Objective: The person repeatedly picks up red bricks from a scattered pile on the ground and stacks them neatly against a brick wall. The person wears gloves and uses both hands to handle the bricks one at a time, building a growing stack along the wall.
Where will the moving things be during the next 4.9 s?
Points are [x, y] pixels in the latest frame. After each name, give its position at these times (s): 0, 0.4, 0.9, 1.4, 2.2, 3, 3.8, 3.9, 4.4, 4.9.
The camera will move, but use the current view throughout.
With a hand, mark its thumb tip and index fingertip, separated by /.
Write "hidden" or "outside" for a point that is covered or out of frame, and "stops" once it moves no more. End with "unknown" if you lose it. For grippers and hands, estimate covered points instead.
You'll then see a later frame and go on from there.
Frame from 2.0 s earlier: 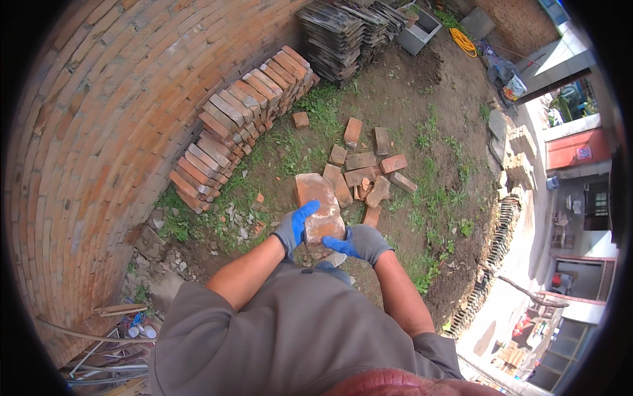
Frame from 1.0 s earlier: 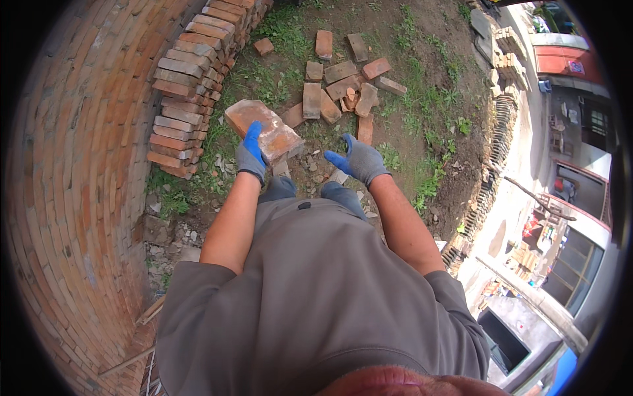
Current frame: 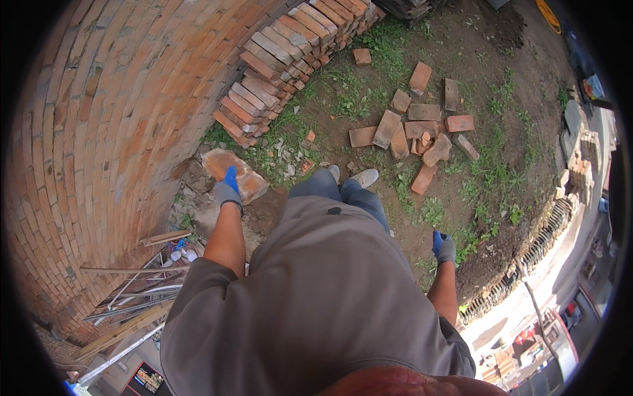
red brick with white mortar stains: [234, 175] [228, 134] [252, 69] stops
tan-faced brick with a dark end: [387, 129] [387, 129] [387, 129] [387, 129] [387, 129] [350, 127] [352, 117] [351, 118] [349, 143] [287, 134]
orange-brown brick: [400, 143] [400, 143] [400, 143] [400, 143] [400, 143] [400, 143] [394, 136] [394, 136] [378, 150] [308, 132]
left hand: [232, 166]/[228, 175] [228, 129]/[226, 142] [255, 72]/[251, 79] [259, 87]/[253, 94] [350, 137]/[343, 132] [351, 128]/[346, 131] [350, 115]/[345, 117] [350, 116]/[344, 118] [350, 143]/[344, 150] [292, 127]/[293, 138]
right hand: [436, 231]/[437, 237] [440, 226]/[443, 233] [408, 249]/[413, 257] [395, 213]/[408, 223] [375, 129]/[398, 133] [346, 138]/[363, 134] [391, 149]/[407, 139] [390, 148]/[408, 140] [376, 149]/[373, 154] [303, 133]/[313, 133]

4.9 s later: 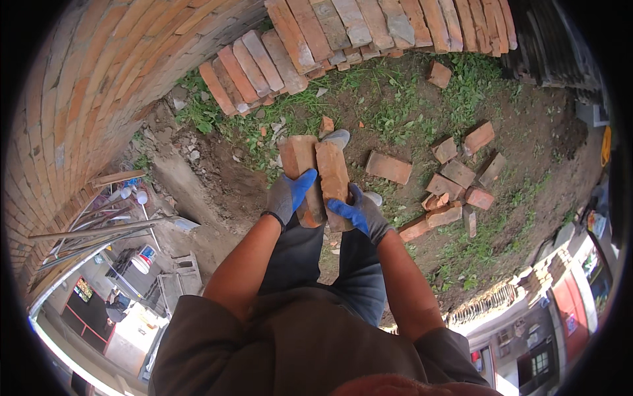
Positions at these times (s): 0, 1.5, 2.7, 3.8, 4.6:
tan-faced brick with a dark end: [303, 178] [248, 63] hidden [257, 59] [257, 59]
orange-brown brick: [334, 183] [277, 56] stops
flat reddish-brown brick: [389, 167] [389, 167] [390, 163] [379, 202] [235, 63]
left hand: [314, 171]/[307, 177] [243, 56]/[246, 58] [330, 169]/[335, 154] [374, 206]/[358, 191] [238, 66]/[234, 74]
right hand: [330, 202]/[340, 185] [377, 213]/[383, 208] [392, 166]/[386, 172] [385, 203]/[372, 189] [398, 247]/[395, 248]

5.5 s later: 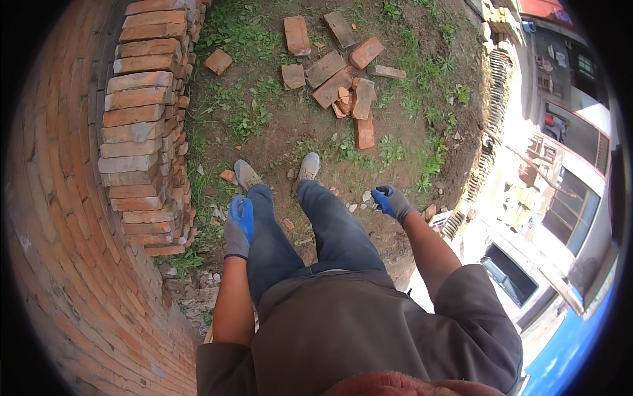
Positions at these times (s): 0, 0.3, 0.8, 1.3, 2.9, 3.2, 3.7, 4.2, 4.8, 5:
chipped brick with orange broken edges: [363, 98] [363, 98] [363, 98] [363, 98] [363, 98] [365, 97] [384, 120] [421, 159] [386, 267] [382, 271]
left hand: [246, 204]/[239, 199] [225, 222]/[221, 218] [203, 242]/[203, 242] [200, 230]/[199, 232] [299, 168]/[287, 157] [291, 162]/[283, 151] [317, 168]/[304, 159] [289, 167]/[272, 158] [260, 138]/[247, 140] [295, 164]/[283, 160]
right hand: [371, 191]/[374, 192] [384, 206]/[385, 207] [399, 210]/[398, 212] [396, 238]/[396, 247] [362, 107]/[383, 109] [352, 107]/[375, 103] [394, 124]/[377, 126] [419, 176]/[426, 167] [385, 272]/[382, 272] [381, 276]/[378, 275]

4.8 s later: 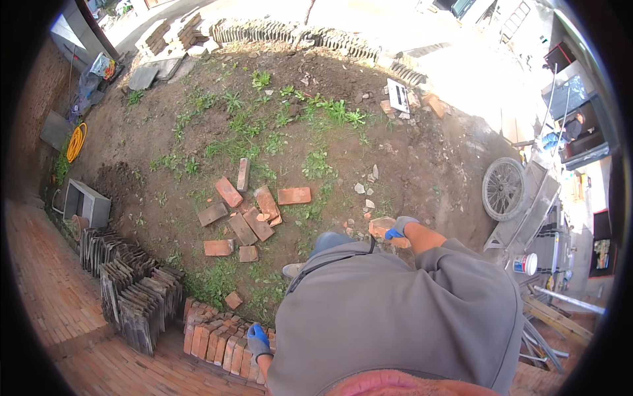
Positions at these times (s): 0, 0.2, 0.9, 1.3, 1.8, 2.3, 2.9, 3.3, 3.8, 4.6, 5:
chipped brick with orange broken edges: [388, 232] [397, 230] [404, 242] [405, 272] [412, 273] [367, 207] [279, 265] [265, 335] [318, 374] [377, 377] [377, 380]
left hand: [256, 323]/[259, 325] [270, 312]/[271, 313] [277, 294]/[275, 296] [272, 308]/[271, 311] [271, 303]/[272, 307] [331, 250]/[317, 247] [280, 263]/[288, 244] [261, 330]/[259, 327] [316, 372]/[319, 373] [375, 375]/[383, 374] [376, 377]/[384, 376]
right hand: [390, 236]/[399, 229] [399, 234]/[405, 228] [405, 249]/[411, 243] [405, 281]/[411, 276] [411, 278]/[418, 275] [372, 220]/[380, 199] [309, 276]/[290, 248] [392, 224]/[396, 215] [388, 210]/[391, 209] [341, 263]/[343, 258] [300, 291]/[299, 285]

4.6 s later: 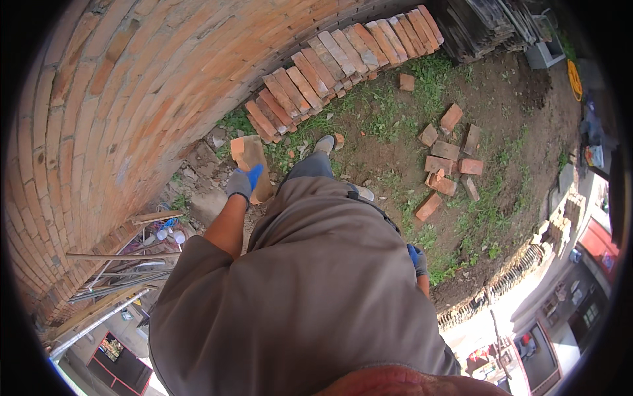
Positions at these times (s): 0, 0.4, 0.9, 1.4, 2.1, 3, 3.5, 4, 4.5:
chipped brick with orange broken edges: [252, 167] [251, 166] [276, 234] [269, 228] [303, 93] [264, 129] [266, 133] [273, 128] [231, 135]
left hand: [260, 168]/[246, 173] [259, 170]/[245, 174] [283, 238]/[274, 243] [288, 231]/[275, 228] [312, 112]/[304, 96] [263, 139]/[251, 131] [266, 147]/[253, 136] [269, 141]/[256, 134] [226, 148]/[218, 143]
right hand: [409, 242]/[408, 244] [427, 200]/[426, 200] [437, 179]/[437, 182] [432, 187]/[436, 184] [380, 261]/[371, 262] [389, 246]/[384, 249] [417, 226]/[415, 227] [407, 237]/[404, 237] [421, 209]/[419, 211]

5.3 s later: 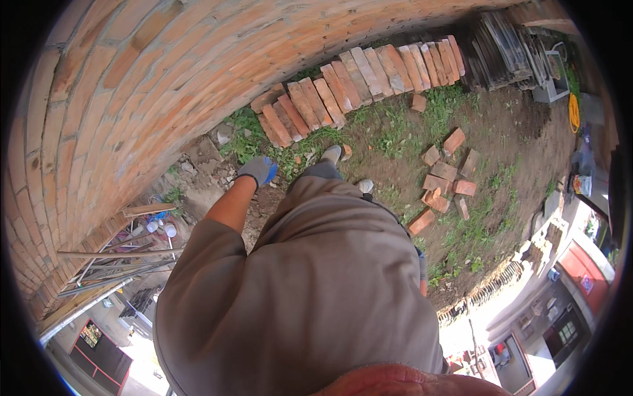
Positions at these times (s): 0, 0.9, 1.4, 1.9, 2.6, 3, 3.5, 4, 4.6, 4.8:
left hand: [275, 166]/[267, 168] [317, 121]/[308, 119] [347, 148]/[336, 148] [394, 181]/[384, 173] [453, 174]/[446, 164] [469, 172]/[463, 161] [459, 194]/[455, 183] [444, 216]/[443, 203] [424, 209]/[420, 200] [424, 208]/[422, 201]
right hand: [409, 244]/[406, 245] [380, 268]/[376, 270] [386, 272]/[380, 272] [406, 284]/[400, 283] [417, 279]/[410, 278] [426, 274]/[418, 278] [415, 270]/[407, 271] [421, 257]/[414, 261] [423, 226]/[430, 234] [420, 220]/[428, 227]

